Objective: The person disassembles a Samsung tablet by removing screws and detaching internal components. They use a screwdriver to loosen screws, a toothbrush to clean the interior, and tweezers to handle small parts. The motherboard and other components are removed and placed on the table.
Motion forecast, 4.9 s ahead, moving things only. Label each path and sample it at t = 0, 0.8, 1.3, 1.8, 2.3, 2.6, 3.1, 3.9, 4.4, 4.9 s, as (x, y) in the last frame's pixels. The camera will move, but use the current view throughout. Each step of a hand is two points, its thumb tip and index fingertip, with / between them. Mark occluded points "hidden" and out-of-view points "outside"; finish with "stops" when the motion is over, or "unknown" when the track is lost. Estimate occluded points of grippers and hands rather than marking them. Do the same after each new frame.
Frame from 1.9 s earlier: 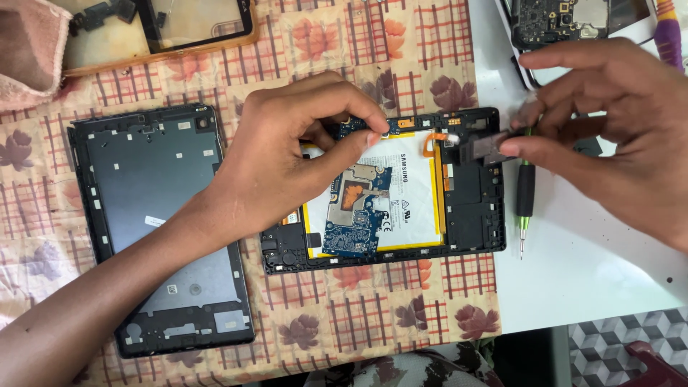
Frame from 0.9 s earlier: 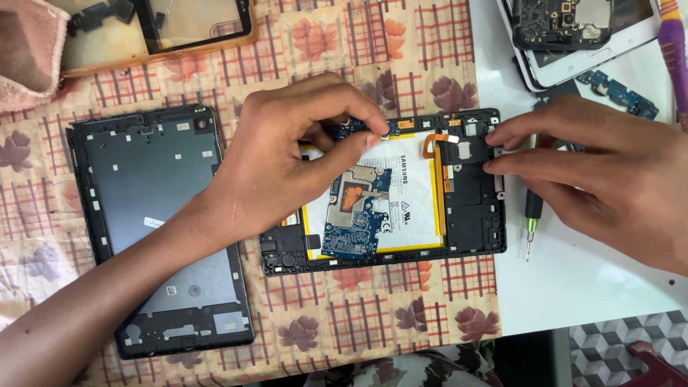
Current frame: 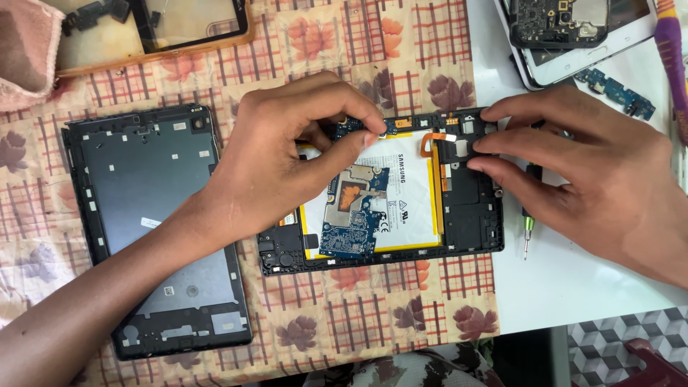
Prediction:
small black speaker module with metal bracket: (464, 146) (465, 143) (466, 144) (491, 125) (567, 19) (580, 13) stops
blue tablet motherboard: (353, 199) (356, 198) (355, 198) (354, 197) (359, 201) (394, 204) (507, 170) (490, 162) (487, 166) (485, 164)
left hand: (363, 137)/(378, 126) (366, 137)/(381, 123) (365, 137)/(380, 123) (367, 137)/(380, 114) (371, 144)/(380, 117) (376, 138)/(384, 114) (409, 182)/(422, 114) (424, 209)/(432, 155) (422, 219)/(437, 166) (422, 225)/(437, 167)
right hand: (487, 172)/(488, 147) (492, 173)/(489, 153) (493, 175)/(492, 149) (508, 146)/(525, 96) (582, 71)/(597, 42) (486, 235)/(489, 198) (517, 241)/(508, 234) (538, 239)/(538, 230) (510, 243)/(499, 191) (499, 240)/(485, 187)

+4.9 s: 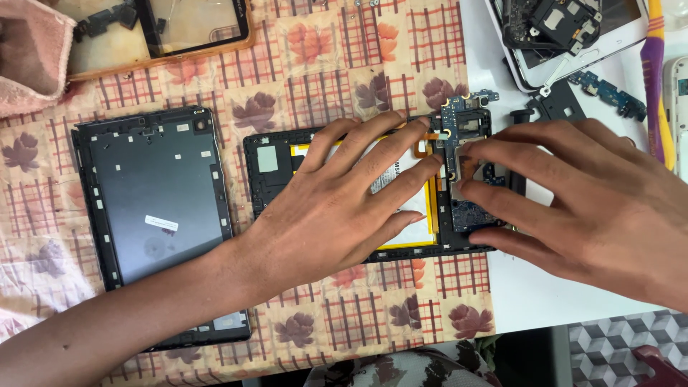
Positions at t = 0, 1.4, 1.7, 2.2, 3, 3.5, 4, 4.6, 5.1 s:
small black speaker module with metal bracket: (560, 19) (560, 19) (560, 19) (560, 19) (560, 19) (560, 19) (556, 22) (545, 32) (555, 116)
blue tablet motherboard: (471, 167) (465, 183) (457, 189) (462, 192) (461, 190) (462, 196) stops
left hand: (412, 224)/(426, 169) (409, 220)/(422, 165) (408, 220)/(420, 169) (413, 222)/(431, 167) (419, 236)/(448, 183) (421, 277)/(451, 218) (438, 335)/(482, 257) (432, 319)/(464, 254) (433, 322)/(467, 257)
right hand: (486, 239)/(473, 188) (489, 247)/(480, 159) (477, 248)/(467, 157) (464, 248)/(452, 151) (493, 249)/(482, 179) (538, 77)/(544, 44) (549, 61)/(575, 24) (539, 66)/(543, 1) (543, 100)/(573, 78)

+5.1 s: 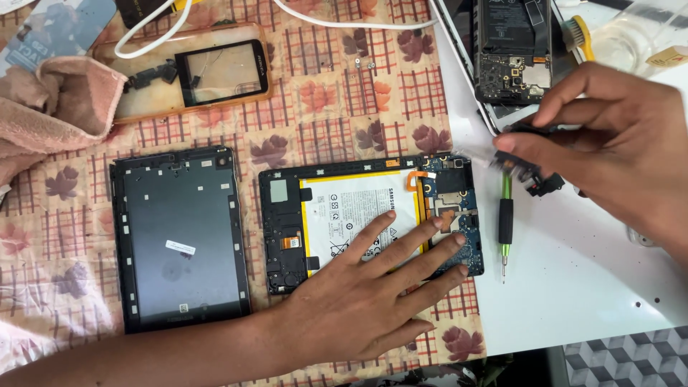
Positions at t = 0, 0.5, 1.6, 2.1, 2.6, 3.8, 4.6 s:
small black speaker module with metal bracket: (521, 153) (478, 210) (459, 199) (459, 198) (455, 202) (490, 160) (484, 173)
left hand: (432, 334)/(460, 273) (432, 332)/(457, 272) (424, 310)/(429, 255) (423, 312)/(428, 256) (421, 310)/(427, 255) (416, 277)/(429, 211) (417, 266)/(423, 204)
right hand: (514, 141)/(536, 124) (490, 193)/(487, 183) (471, 233)/(449, 195) (473, 230)/(453, 195) (467, 238)/(450, 201) (490, 190)/(485, 154) (485, 199)/(481, 162)

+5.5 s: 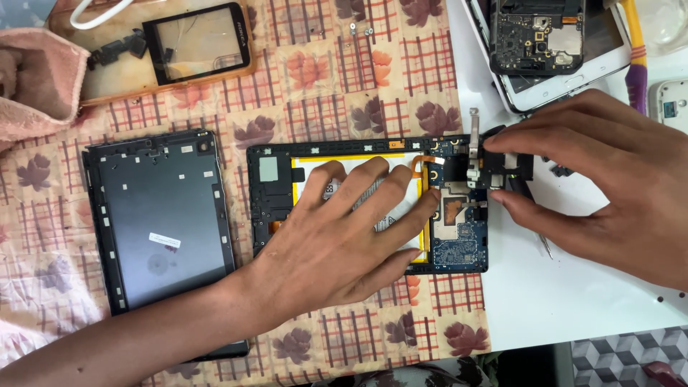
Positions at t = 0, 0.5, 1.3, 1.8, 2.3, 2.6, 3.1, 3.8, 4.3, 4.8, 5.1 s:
small black speaker module with metal bracket: (503, 164) (536, 136) (533, 140) (535, 131) (532, 135) (527, 146) (522, 165) (476, 178) (473, 167) (482, 170) (491, 184)
left hand: (413, 259)/(428, 199) (424, 288)/(436, 191) (432, 289)/(447, 215) (433, 286)/(448, 208) (435, 283)/(450, 204) (431, 284)/(449, 207) (434, 288)/(450, 212) (425, 285)/(406, 194) (422, 290)/(420, 180) (431, 290)/(428, 175) (439, 287)/(432, 180)
right hand: (503, 199)/(496, 139) (534, 173)/(532, 103) (517, 181)/(480, 147) (521, 173)/(482, 136) (511, 189)/(479, 140) (521, 167)/(500, 117) (520, 203)/(517, 114) (498, 204)/(486, 157) (493, 192)/(491, 147) (529, 167)/(531, 151) (544, 179)/(555, 163)

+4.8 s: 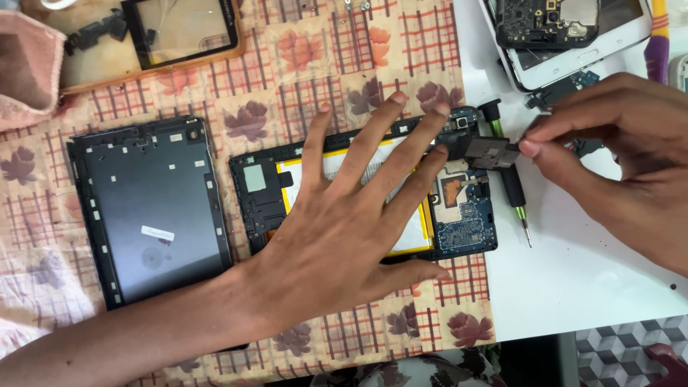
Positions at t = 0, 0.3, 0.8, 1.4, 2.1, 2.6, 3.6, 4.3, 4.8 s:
small black speaker module with metal bracket: (487, 153) (496, 167) (494, 150) (474, 180) (463, 187) (463, 180) (458, 160) (465, 142) (452, 158)
blue tablet motherboard: (458, 189) (458, 189) (458, 198) (411, 145) (418, 153) (431, 171) (412, 142) (407, 139) (405, 140)
left hand: (433, 278)/(430, 160) (442, 275)/(434, 165) (442, 281)/(431, 151) (430, 231)/(370, 99) (431, 238)/(385, 104) (440, 248)/(402, 103) (428, 219)/(369, 86) (428, 212)/(366, 82) (427, 215)/(362, 84)
right hand: (536, 149)/(539, 131) (552, 161)/(564, 144) (557, 135)/(570, 117) (487, 198)/(489, 153) (479, 215)/(465, 180) (482, 218)/(476, 182) (491, 199)/(466, 172) (496, 186)/(462, 163) (478, 194)/(464, 165)

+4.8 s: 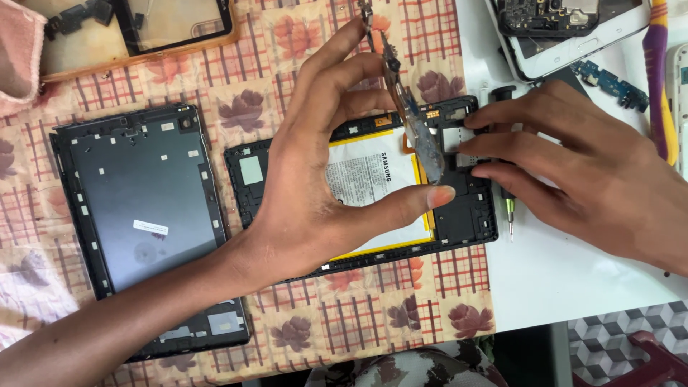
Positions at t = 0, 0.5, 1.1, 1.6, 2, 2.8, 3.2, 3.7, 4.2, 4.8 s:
small black speaker module with metal bracket: (458, 144) (472, 174) (464, 202) (461, 207) (456, 203) (459, 161) (466, 169) (514, 141) (510, 140) (462, 143)
blue tablet motherboard: (414, 124) (430, 144) (380, 155) (376, 157) (369, 139) stops
left hand: (436, 201)/(370, 65) (442, 215)/(396, 67) (381, 221)/(356, 106) (363, 221)/(359, 105) (330, 173)/(339, 60) (368, 193)/(413, 161) (418, 271)/(428, 185) (426, 276)/(430, 190) (425, 257)/(434, 184) (398, 211)/(415, 187)
right hand: (484, 181)/(471, 151) (491, 198)/(488, 162) (503, 247)/(475, 214) (492, 250)/(464, 217) (487, 241)/(471, 211) (486, 194)/(485, 170) (486, 192)/(485, 161) (570, 129)/(567, 92) (562, 102)/(570, 75) (511, 141)/(497, 105)

